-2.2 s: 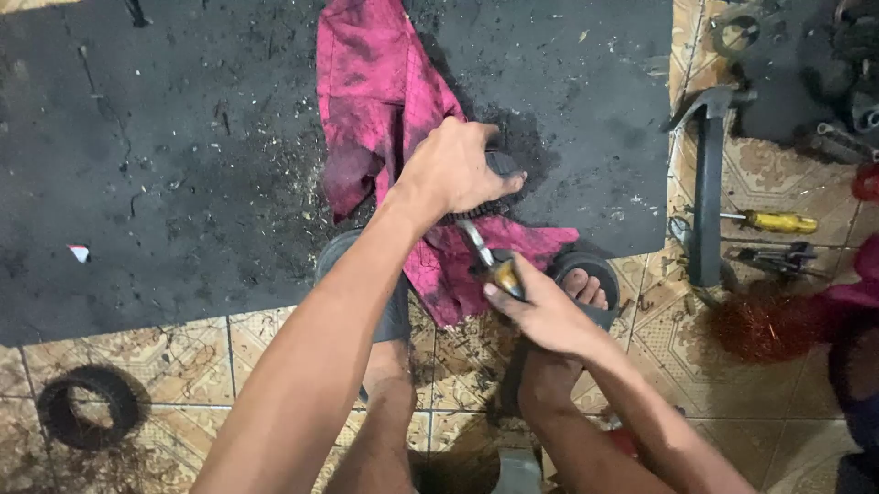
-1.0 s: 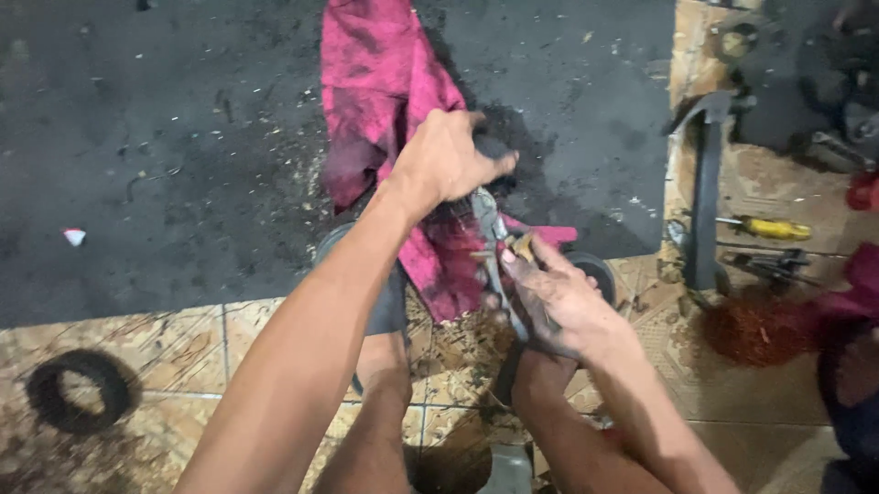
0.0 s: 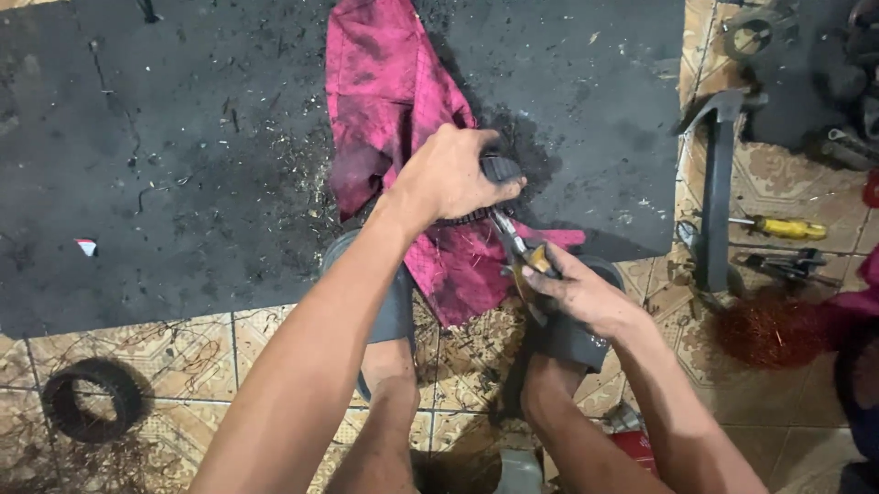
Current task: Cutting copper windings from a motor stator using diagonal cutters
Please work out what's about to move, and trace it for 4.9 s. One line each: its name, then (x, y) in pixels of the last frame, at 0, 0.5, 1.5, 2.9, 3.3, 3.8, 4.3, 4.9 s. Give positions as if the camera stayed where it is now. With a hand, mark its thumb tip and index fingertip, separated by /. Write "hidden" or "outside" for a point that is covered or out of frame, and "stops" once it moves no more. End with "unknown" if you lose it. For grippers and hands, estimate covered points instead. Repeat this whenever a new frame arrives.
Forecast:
yellow-handled cutting pliers: (522, 255) (501, 254) (501, 237) (508, 254) (507, 262) (511, 263) (510, 233) (552, 335)
dark motor stator with copper windings: (483, 185) (496, 193) (500, 190) (489, 180) (489, 180) (492, 184) (502, 189) (486, 185)
left hand: (520, 192)/(495, 170) (538, 203)/(509, 180) (538, 198)/(513, 172) (523, 186)/(497, 167) (523, 187)/(499, 162) (529, 195)/(505, 164) (538, 201)/(511, 181) (528, 191)/(498, 143)
right hand: (512, 277)/(533, 248) (488, 285)/(497, 250) (495, 258)/(492, 240) (492, 276)/(500, 258) (496, 276)/(505, 256) (475, 271)/(499, 242) (508, 264)/(503, 238) (552, 371)/(534, 339)

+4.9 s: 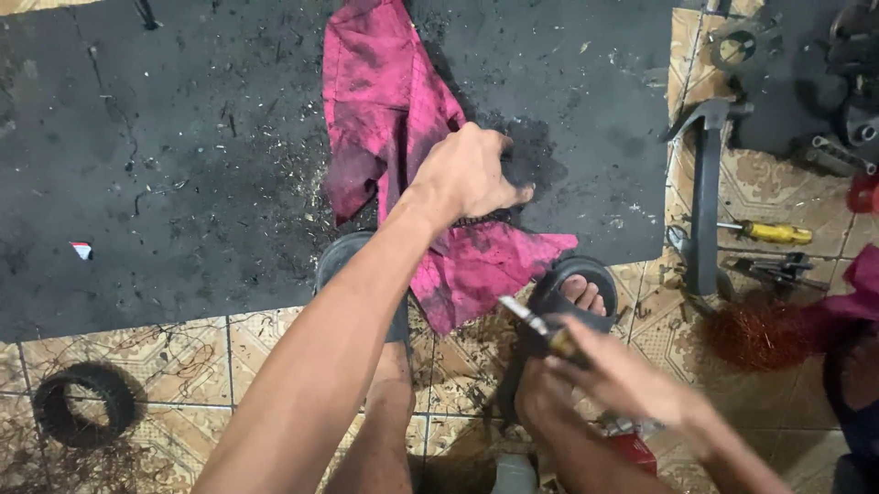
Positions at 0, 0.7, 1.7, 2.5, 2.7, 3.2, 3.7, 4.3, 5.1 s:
yellow-handled cutting pliers: (552, 335) (524, 258) (506, 263) (501, 248) (505, 322) (573, 288) (524, 261) (515, 266) (512, 262)
dark motor stator with copper windings: (488, 185) (489, 184) (494, 185) (502, 188) (496, 185) (494, 188) (501, 184) (502, 186) (516, 189)
left hand: (529, 191)/(500, 144) (533, 193)/(508, 173) (530, 195)/(510, 174) (530, 197)/(511, 180) (539, 193)/(505, 175) (537, 189)/(508, 166) (521, 193)/(510, 176) (521, 190)/(511, 174) (528, 194)/(515, 187)
right hand: (552, 370)/(534, 338) (503, 284)/(519, 257) (488, 295)/(506, 262) (501, 279)/(494, 251) (503, 355)/(499, 322) (559, 322)/(576, 286) (487, 274)/(506, 243) (507, 274)/(524, 260) (501, 270)/(505, 261)

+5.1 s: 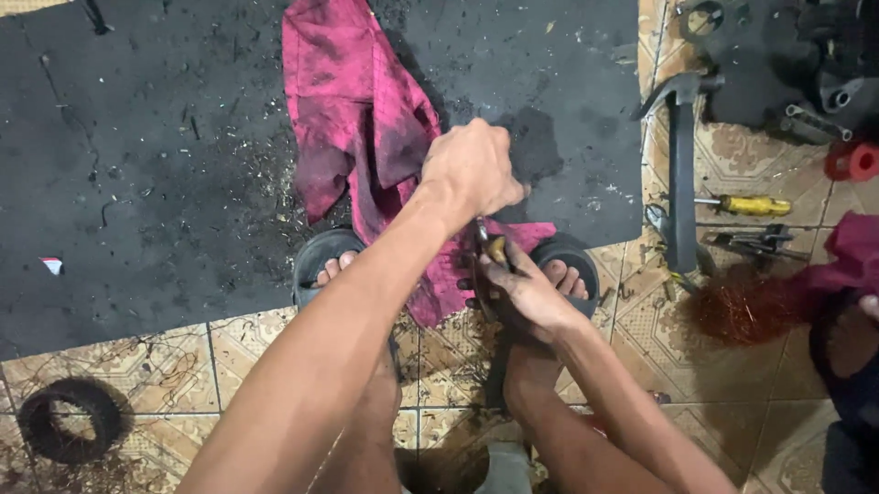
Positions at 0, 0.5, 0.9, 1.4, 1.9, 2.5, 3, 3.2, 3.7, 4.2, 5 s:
yellow-handled cutting pliers: (490, 252) (497, 258) (496, 236) (493, 261) (499, 254) (495, 248) (491, 236) (482, 231) (486, 239) (490, 235) (470, 225)
left hand: (499, 183)/(487, 177) (499, 186)/(485, 170) (500, 179)/(493, 172) (497, 189)/(489, 179) (483, 184)/(512, 197) (498, 191)/(485, 179) (514, 188)/(498, 179) (524, 185)/(486, 169) (491, 149)/(474, 158) (497, 162)/(480, 163) (509, 152)/(491, 153)
right hand: (480, 261)/(485, 252) (473, 267)/(489, 229) (481, 259)/(489, 236) (477, 259)/(495, 239) (486, 254)/(488, 246) (485, 247)/(508, 227) (486, 239)/(485, 225) (460, 232)/(463, 223) (479, 242)/(492, 225) (487, 227)/(484, 215) (468, 265)/(482, 211)

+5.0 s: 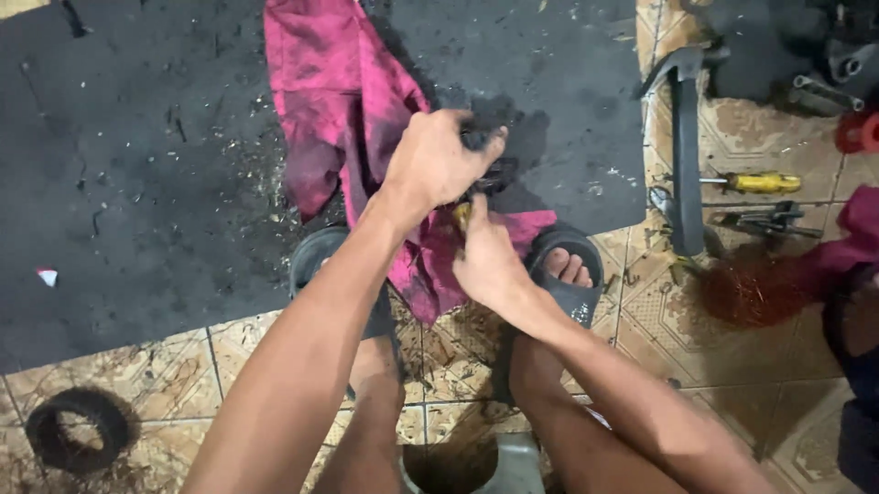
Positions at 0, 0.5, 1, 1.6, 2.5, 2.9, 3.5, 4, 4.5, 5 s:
yellow-handled cutting pliers: (464, 215) (495, 244) (496, 212) (474, 219) (466, 218) (464, 230) (475, 228) (470, 238) (503, 238) (500, 227)
dark motor stator with copper windings: (475, 162) (468, 167) (480, 156) (461, 162) (459, 168) (457, 170) (456, 164) (462, 159) (453, 168) (451, 165)
left hand: (501, 138)/(483, 140) (508, 143)/(468, 119) (512, 134)/(473, 100) (487, 126)/(452, 167) (483, 126)/(440, 166) (468, 120)/(436, 162) (474, 129)/(459, 164) (486, 121)/(461, 141) (476, 129)/(457, 153) (477, 133)/(456, 153)
right hand: (464, 257)/(476, 200) (500, 273)/(494, 253) (490, 214)/(493, 204) (473, 220)/(477, 215) (465, 227)/(457, 227) (473, 271)/(475, 214) (476, 237)/(484, 212) (469, 260)/(475, 233) (528, 283)/(516, 235) (518, 258)/(512, 226)

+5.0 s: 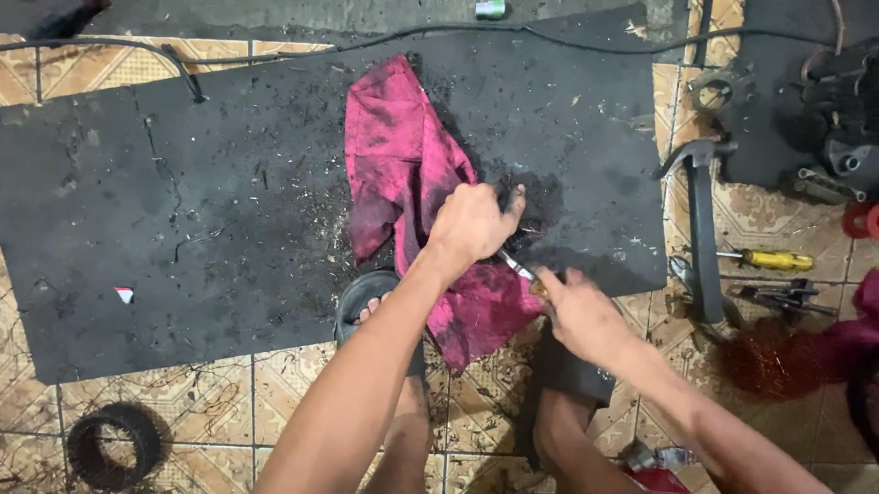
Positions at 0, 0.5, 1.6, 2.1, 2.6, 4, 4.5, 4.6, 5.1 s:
yellow-handled cutting pliers: (533, 281) (524, 287) (521, 265) (520, 316) (525, 350) (511, 294) (513, 297) (516, 294) (508, 302)
left hand: (520, 199)/(499, 214) (522, 199)/(500, 214) (510, 195)/(496, 217) (512, 199)/(495, 217) (510, 195)/(487, 222) (503, 203)/(489, 222) stops
right hand: (548, 312)/(543, 281) (507, 297)/(532, 272) (513, 259)/(514, 246) (515, 357)/(516, 316) (530, 373)/(517, 337) (499, 322)/(505, 297) (494, 311)/(505, 309) (497, 310)/(508, 314) (509, 316)/(512, 303)

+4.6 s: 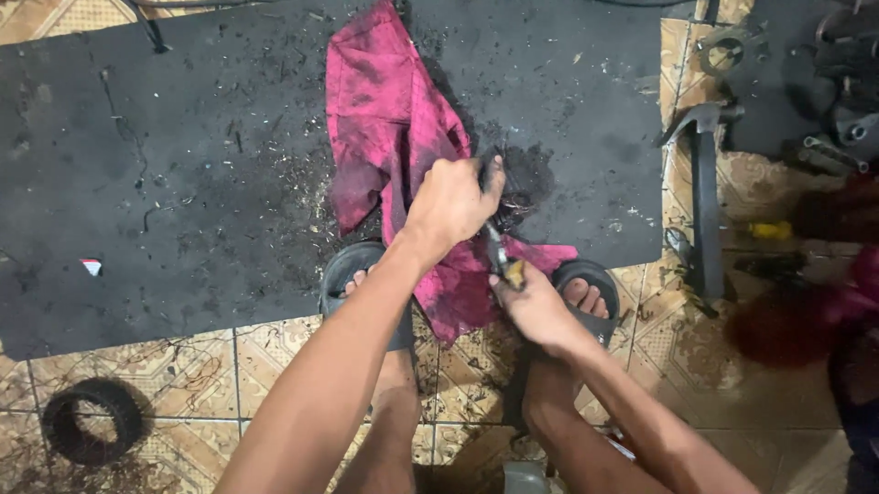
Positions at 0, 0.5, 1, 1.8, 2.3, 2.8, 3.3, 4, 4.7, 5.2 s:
yellow-handled cutting pliers: (507, 266) (499, 274) (505, 268) (510, 271) (503, 275) (508, 273) (512, 273) (502, 275) (520, 264) (505, 245)
right hand: (487, 283)/(498, 286) (500, 289)/(503, 275) (509, 292)/(514, 259) (519, 290)/(517, 262) (502, 276)/(502, 280) (496, 287)/(504, 269) (514, 279)/(515, 263) (483, 304)/(491, 294) (535, 307)/(530, 251) (490, 276)/(512, 242)

